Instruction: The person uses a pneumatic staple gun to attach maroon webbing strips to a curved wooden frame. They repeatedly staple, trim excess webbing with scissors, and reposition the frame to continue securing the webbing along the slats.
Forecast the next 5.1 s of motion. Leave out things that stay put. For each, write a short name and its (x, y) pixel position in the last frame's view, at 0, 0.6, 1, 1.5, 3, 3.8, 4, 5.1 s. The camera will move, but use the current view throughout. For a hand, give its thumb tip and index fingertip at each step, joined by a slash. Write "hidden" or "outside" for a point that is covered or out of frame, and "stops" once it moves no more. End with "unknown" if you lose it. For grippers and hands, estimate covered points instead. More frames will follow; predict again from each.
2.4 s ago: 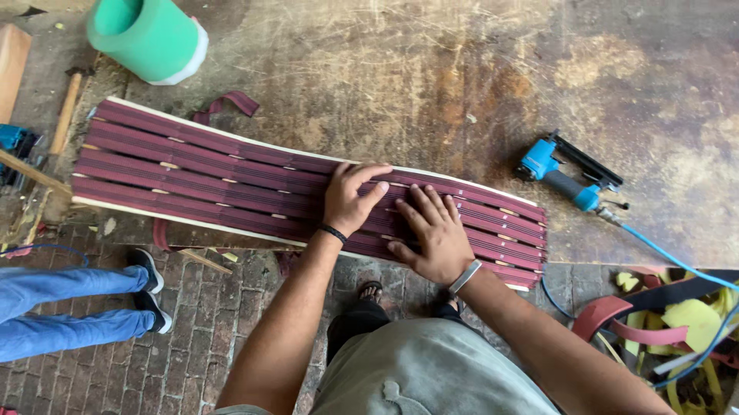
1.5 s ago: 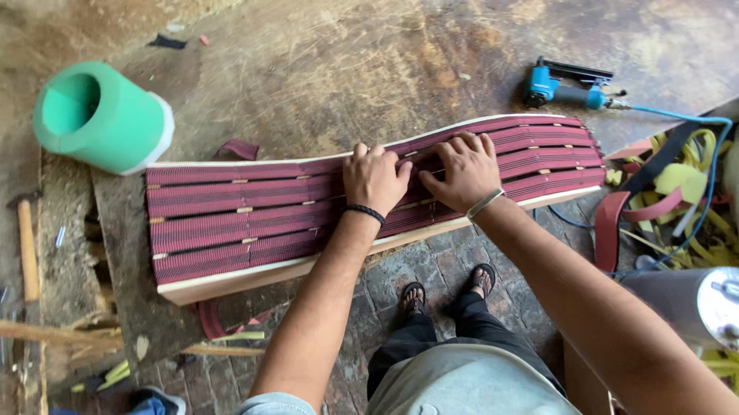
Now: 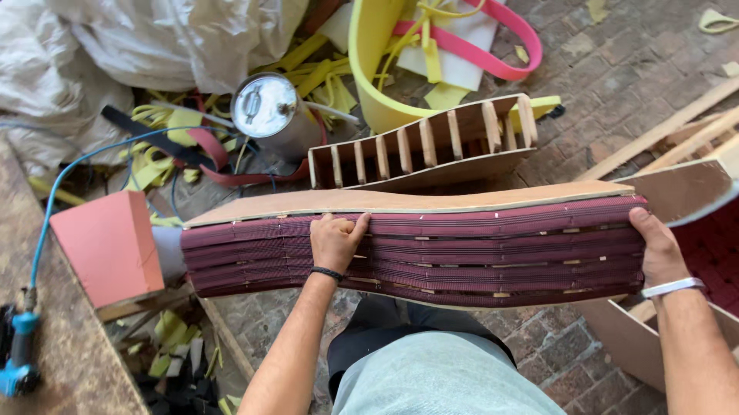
curved wooden frame covered in maroon webbing: (416, 248) (462, 253) (559, 270) (611, 262) (633, 223) (580, 205) (580, 205) hidden
curved plywood frame with open slats: (421, 148) (421, 148) (421, 148) (421, 148) (421, 148) (421, 148) (423, 148) (426, 169)
left hand: (368, 218)/(349, 243) (356, 233)/(354, 227) (321, 310)/(323, 316) (383, 232)/(384, 233) (438, 219)/(434, 219) (358, 225)/(360, 227) (352, 208)/(350, 209) (350, 214)/(350, 218)
right hand: (638, 213)/(612, 208) (507, 254)/(512, 241) (617, 235)/(611, 242) outside/(734, 219) (693, 157)/(696, 168) (428, 163)/(437, 160) (420, 145)/(429, 141) (400, 151)/(405, 147)

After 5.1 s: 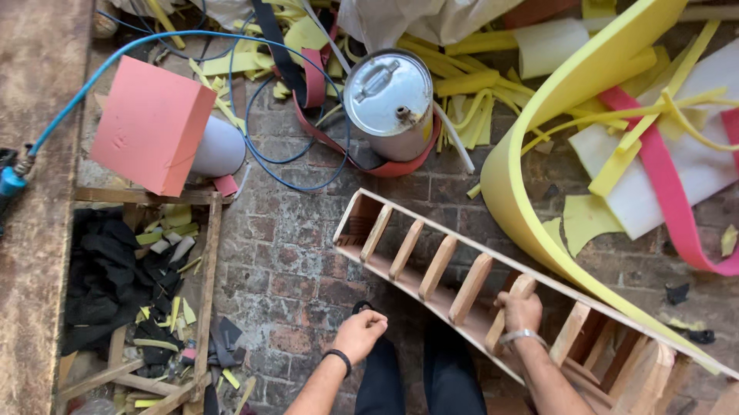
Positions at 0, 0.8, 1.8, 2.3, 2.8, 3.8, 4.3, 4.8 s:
curved plywood frame with open slats: (508, 311) (227, 300) outside outside outside outside outside outside
blue pneumatic staple gun: (9, 187) (9, 187) hidden hidden hidden outside outside outside
left hand: (385, 321)/(383, 319) (125, 400)/(138, 407) outside outside outside outside outside outside
right hand: (497, 294)/(507, 292) (164, 286)/(173, 282) outside outside outside outside outside outside

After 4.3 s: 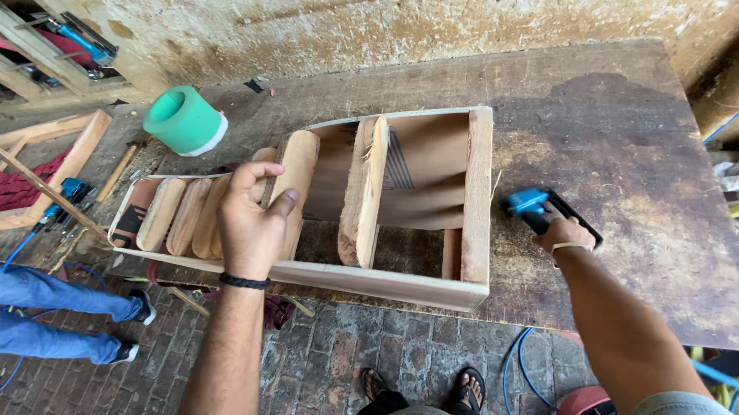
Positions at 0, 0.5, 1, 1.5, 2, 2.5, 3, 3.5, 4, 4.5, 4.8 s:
curved plywood frame with open slats: (323, 213) (327, 201) (298, 219) (202, 259) outside stops
blue pneumatic staple gun: (545, 213) (566, 224) (527, 273) (370, 332) hidden hidden hidden hidden hidden hidden hidden
long maroon webbing strip: (277, 311) (277, 311) (277, 311) (277, 311) (277, 311) (261, 204) (290, 227) (278, 273) (327, 289) (319, 348) (289, 356)
left hand: (298, 194)/(283, 171) (341, 118)/(343, 112) (347, 146)/(349, 144) (261, 251)/(246, 207) (193, 233)/(190, 219) (181, 225)/(186, 218) (211, 227)/(215, 223) (132, 258)/(150, 255) (160, 399)/(166, 393) (121, 383)/(128, 373) outside/(135, 401)
right hand: (521, 241)/(549, 228) (545, 237)/(559, 239) (506, 210)/(514, 193) (274, 205)/(268, 166) (184, 213)/(174, 173) (158, 247)/(159, 208) (166, 250)/(166, 227) (125, 306)/(141, 284) (142, 329)/(143, 318) (152, 392)/(161, 381) (104, 385)/(111, 381)

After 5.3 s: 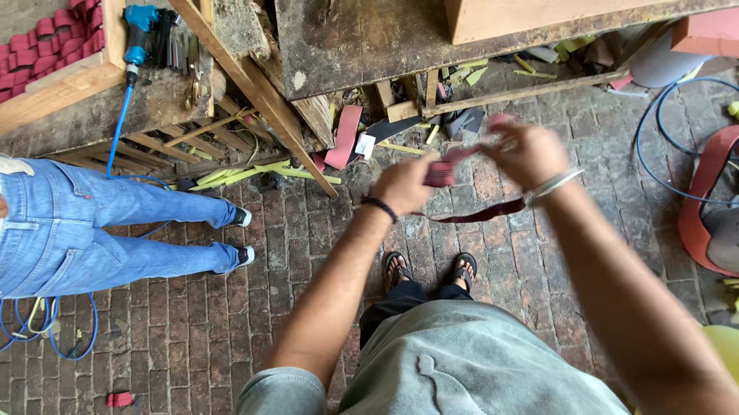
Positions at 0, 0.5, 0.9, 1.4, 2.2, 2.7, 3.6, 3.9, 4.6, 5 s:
long maroon webbing strip: (456, 167) (468, 167) (455, 166) (434, 182) (479, 128) (452, 200) (487, 135) (501, 168) outside outside
left hand: (426, 187)/(439, 165) (376, 183)/(383, 171) (396, 181)/(401, 169) (443, 182)/(439, 172) (385, 190)/(380, 193) (442, 195)/(437, 181) (397, 161)/(389, 158) (527, 145)/(516, 130) outside outside
right hand: (474, 148)/(486, 129) (529, 95)/(545, 79) (478, 145)/(475, 130) (427, 178)/(430, 157) (535, 93)/(550, 83) (438, 181)/(437, 161) (547, 109)/(562, 94) (518, 128)/(521, 89) outside outside

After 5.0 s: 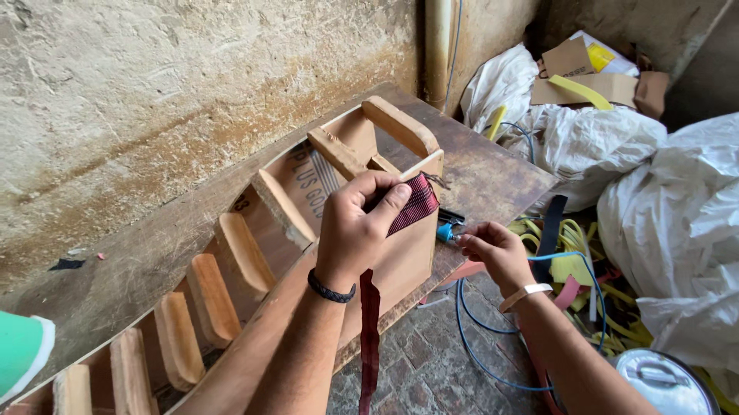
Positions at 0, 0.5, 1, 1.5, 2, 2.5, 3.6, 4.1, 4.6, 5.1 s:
blue pneumatic staple gun: (448, 227) (409, 213) (417, 200) (442, 89) (423, 84) (455, 119) (264, 162) (207, 178) (231, 204) (217, 229)
long maroon webbing strip: (372, 288) (398, 191) (394, 214) (381, 222) (380, 226) (384, 234) (330, 220) (219, 217) (264, 262) (177, 356)
left hand: (402, 190)/(404, 193) (395, 130)/(389, 126) (368, 148)/(363, 141) (377, 137)/(368, 136) (386, 131)/(378, 130) (383, 128)/(378, 129) (341, 242)/(328, 254) (213, 221)/(192, 245) (260, 273)/(240, 282) outside
right hand: (466, 237)/(465, 237) (416, 237)/(413, 218) (415, 210)/(411, 203) (469, 115)/(471, 106) (454, 102)/(451, 88) (476, 121)/(448, 114) (293, 163)/(264, 141) (226, 193)/(203, 169) (244, 214)/(207, 200) (246, 292)/(206, 265)

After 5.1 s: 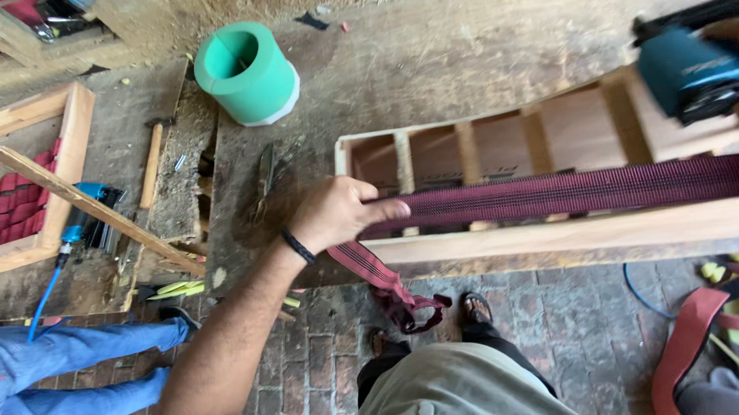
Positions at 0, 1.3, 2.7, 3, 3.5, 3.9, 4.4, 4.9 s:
blue pneumatic staple gun: (693, 67) (562, 139) (428, 274) (430, 271) (432, 271) (384, 371) (362, 366) (347, 353)
long maroon webbing strip: (508, 198) (473, 226) (506, 238) (503, 239) (517, 233) (504, 262) (504, 283) (492, 289)
left hand: (398, 209)/(362, 223) (364, 198)/(362, 188) (372, 214)/(373, 208) (368, 219)/(367, 214) (389, 224)/(392, 202) (392, 243)/(394, 222) (412, 260)/(417, 242) (405, 268)/(407, 247)
right hand: (630, 170)/(624, 112) (505, 279)/(496, 221) (377, 266)/(441, 267) (376, 263)/(442, 266) (378, 273)/(451, 270) (363, 407)/(396, 347) (352, 382)/(371, 364) (333, 373)/(354, 362)

